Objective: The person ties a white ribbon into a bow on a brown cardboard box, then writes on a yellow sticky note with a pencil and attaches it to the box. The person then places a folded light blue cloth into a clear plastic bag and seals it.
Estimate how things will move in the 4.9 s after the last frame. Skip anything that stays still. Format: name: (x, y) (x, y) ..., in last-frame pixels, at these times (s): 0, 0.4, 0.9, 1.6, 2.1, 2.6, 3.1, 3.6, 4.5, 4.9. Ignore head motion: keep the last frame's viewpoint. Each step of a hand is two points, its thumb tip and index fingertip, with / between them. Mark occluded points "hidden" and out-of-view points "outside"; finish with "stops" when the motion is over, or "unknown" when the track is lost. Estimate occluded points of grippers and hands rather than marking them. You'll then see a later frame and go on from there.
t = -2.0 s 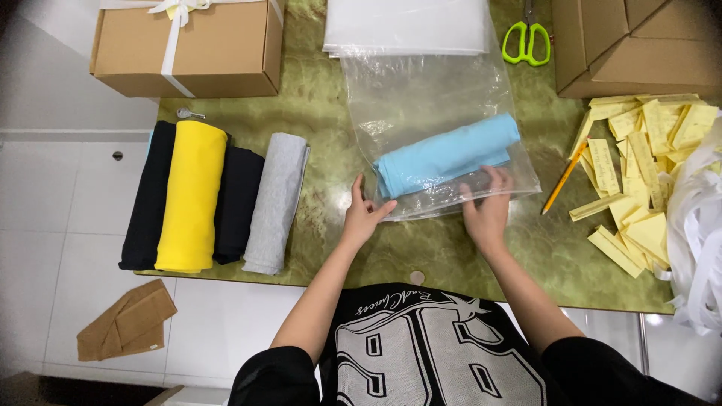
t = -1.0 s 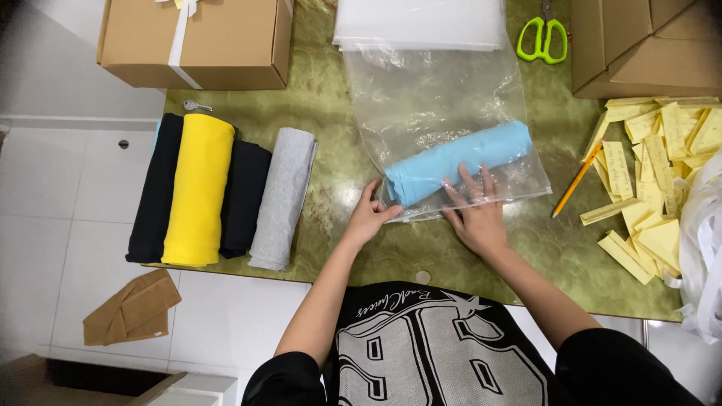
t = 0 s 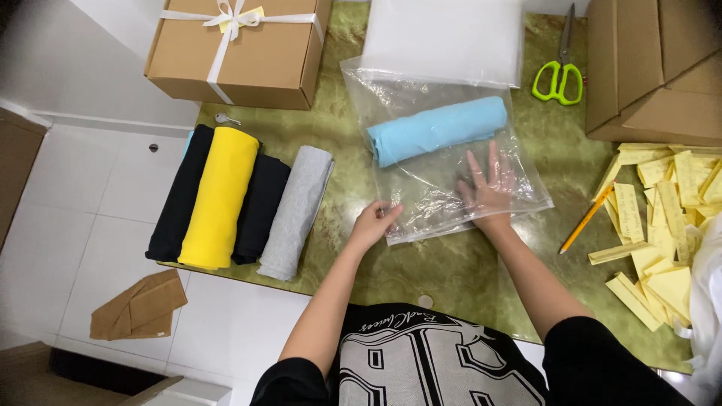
rolled light blue cloth: (437, 131) (457, 147) (456, 172) (451, 175) (438, 127) (436, 90) (449, 107) (449, 107) (449, 107) (446, 129)
clear plastic zip bag: (440, 149) (458, 167) (456, 183) (453, 182) (451, 175) (451, 174) (456, 183) (456, 187) (447, 203) (431, 212)
left hand: (402, 207)/(391, 206) (406, 214)/(398, 216) (397, 237)/(392, 238) (406, 232)/(380, 199) (407, 230)/(379, 192) (402, 231)/(377, 192) (393, 214)/(382, 207) (394, 217)/(390, 208) (377, 207)/(385, 211) (359, 217)/(357, 226)
right hand: (458, 181)/(468, 151) (495, 226)/(527, 192) (447, 214)/(458, 185) (434, 212)/(436, 184) (429, 161)/(427, 139) (428, 126)/(423, 100) (471, 197)/(507, 165) (490, 251)/(521, 229) (454, 296)/(481, 268) (447, 284)/(437, 298)

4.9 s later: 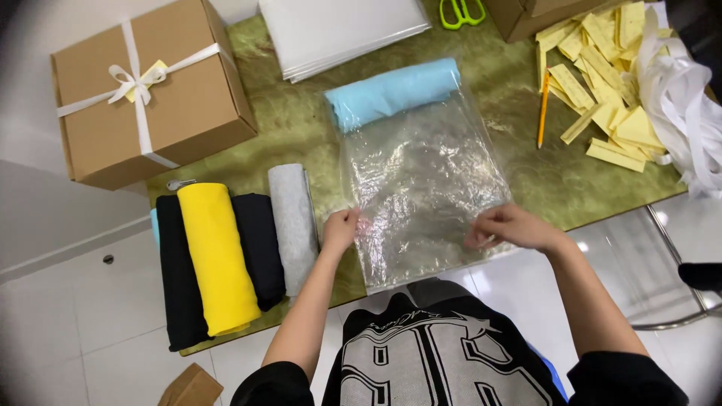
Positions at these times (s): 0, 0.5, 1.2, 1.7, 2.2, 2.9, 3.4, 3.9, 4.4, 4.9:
clear plastic zip bag: (419, 173) (417, 173) (418, 155) (417, 152) (421, 145) (423, 160) (424, 168) (422, 159) (427, 167) (422, 157)
left hand: (358, 210)/(359, 220) (389, 148)/(372, 117) (392, 145)/(376, 122) (387, 157)/(356, 127) (375, 179)/(357, 157) (382, 249)/(373, 224) (387, 266)/(375, 238) (382, 250)/(379, 234) (351, 193)/(343, 186) (355, 174)/(351, 176)
right hand: (472, 221)/(469, 239) (409, 122)/(406, 92) (425, 121)/(421, 98) (426, 119)/(438, 94) (444, 150)/(442, 128) (383, 253)/(381, 229) (409, 275)/(415, 267) (508, 216)/(519, 225) (500, 128)/(498, 130) (481, 121)/(482, 125)

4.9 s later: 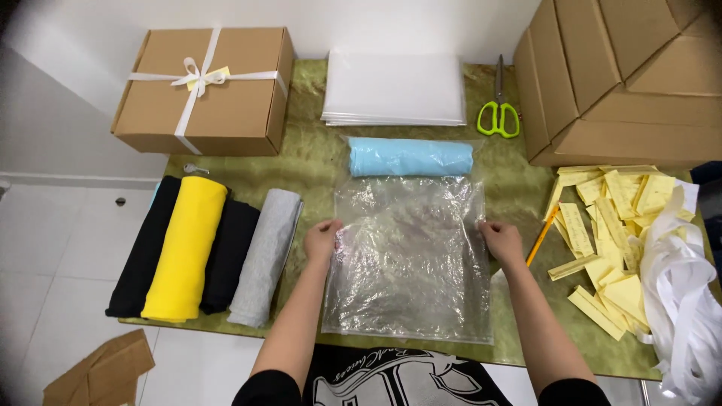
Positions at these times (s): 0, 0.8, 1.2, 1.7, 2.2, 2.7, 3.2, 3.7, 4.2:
rolled light blue cloth: (410, 157) (400, 145) (397, 178) (398, 192) (396, 191) (397, 192) (399, 200) (400, 209) (398, 207)
clear plastic zip bag: (410, 233) (403, 138) (397, 199) (396, 220) (396, 220) (397, 221) (398, 225) stops
left hand: (343, 223)/(339, 223) (319, 96)/(324, 100) (311, 219)/(315, 224) (323, 258)/(314, 261) (318, 242)/(313, 242) (322, 248)/(319, 252) (322, 256)/(321, 263) (321, 265)/(313, 270) (373, 262)/(376, 248)
right hand: (476, 225)/(478, 228) (511, 103)/(501, 114) (492, 229)/(485, 235) (469, 263)/(478, 269) (469, 243)/(478, 244) (467, 251)/(473, 253) (470, 260)/(473, 263) (467, 272)/(474, 269) (439, 264)/(456, 231)

